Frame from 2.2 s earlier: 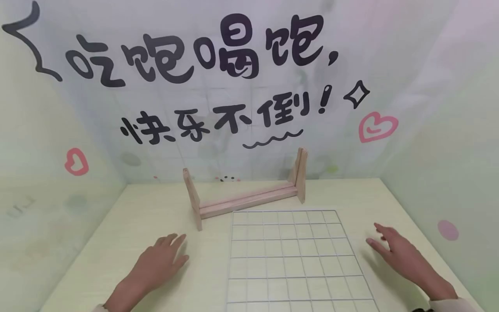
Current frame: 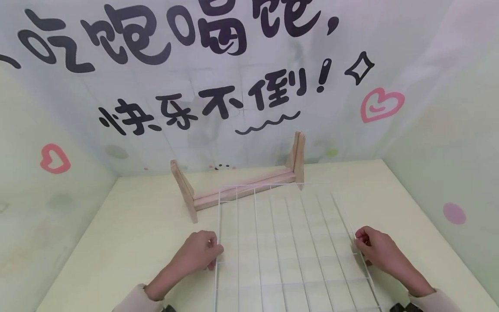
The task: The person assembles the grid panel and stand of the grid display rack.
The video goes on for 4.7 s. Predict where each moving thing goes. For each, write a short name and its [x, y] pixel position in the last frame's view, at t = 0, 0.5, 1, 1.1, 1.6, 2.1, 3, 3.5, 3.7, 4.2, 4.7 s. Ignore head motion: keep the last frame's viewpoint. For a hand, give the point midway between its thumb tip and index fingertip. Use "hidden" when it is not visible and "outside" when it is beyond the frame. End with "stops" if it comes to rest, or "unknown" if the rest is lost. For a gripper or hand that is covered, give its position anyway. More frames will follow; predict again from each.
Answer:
white wire grid panel: [287, 250] [289, 238] [284, 220] [283, 218] [281, 209] [281, 202] [274, 187] [274, 186] [272, 184] [271, 181] [274, 177]
left hand: [212, 251] [210, 233] [205, 219] [204, 218] [201, 207] [200, 201] [194, 176] [196, 174] [196, 176] [190, 173] [190, 169]
right hand: [348, 241] [352, 224] [349, 215] [348, 213] [349, 204] [349, 197] [347, 187] [347, 182] [346, 182] [349, 177] [346, 171]

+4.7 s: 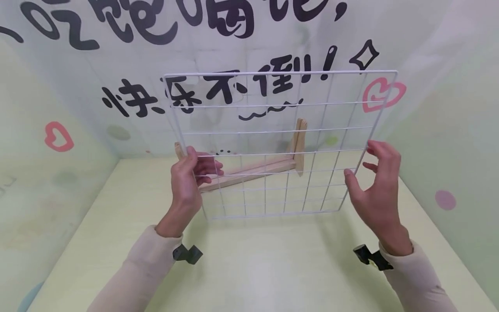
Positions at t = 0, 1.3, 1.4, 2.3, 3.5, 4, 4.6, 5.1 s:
white wire grid panel: [278, 162] [288, 151] [289, 150] [293, 152] [296, 137] [294, 135] [294, 128] [293, 122]
left hand: [196, 152] [200, 151] [200, 151] [206, 151] [160, 160] [183, 175] [179, 168] [183, 169]
right hand: [348, 157] [271, 160] [270, 159] [276, 153] [279, 137] [280, 135] [279, 130] [277, 123]

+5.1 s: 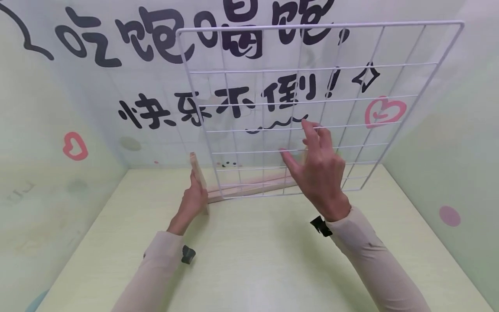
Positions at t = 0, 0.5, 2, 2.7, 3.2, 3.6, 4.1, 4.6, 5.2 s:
white wire grid panel: [300, 135] [300, 127] [299, 116] [295, 109] [293, 107] [293, 108] [293, 110] [293, 113] [292, 117]
wooden rack stand: [256, 187] [264, 193] [280, 209] stops
left hand: [191, 178] [197, 179] [211, 191] stops
right hand: [285, 136] [284, 128] [282, 115] [279, 106] [277, 104] [278, 104] [277, 106] [276, 110] [275, 116]

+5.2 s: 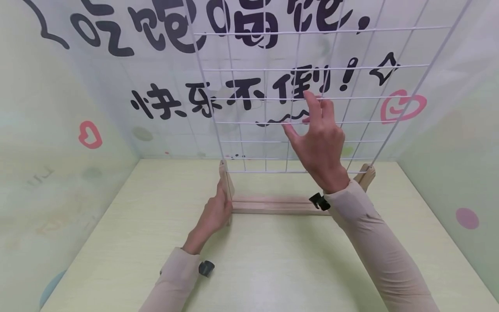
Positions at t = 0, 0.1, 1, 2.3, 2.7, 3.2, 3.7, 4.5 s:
white wire grid panel: [306, 110] [305, 112] [303, 116] [301, 121] [303, 123] [303, 127] [303, 134] [301, 142]
left hand: [219, 188] [220, 188] [218, 94] [218, 100] [219, 101] [221, 106] [221, 113] [222, 122]
right hand: [287, 108] [287, 110] [285, 116] [391, 93] [390, 96] [385, 105] [385, 110] [381, 122]

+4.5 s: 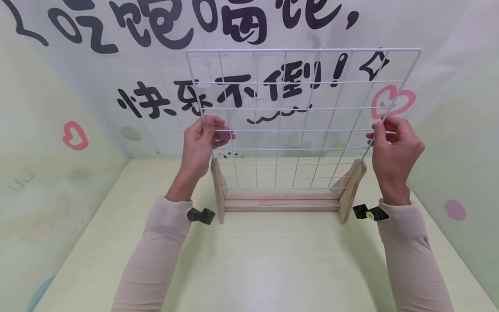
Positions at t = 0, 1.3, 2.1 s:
white wire grid panel: [292, 140] [289, 148] [288, 151]
left hand: [212, 120] [214, 131] [215, 137]
right hand: [371, 118] [365, 128] [363, 133]

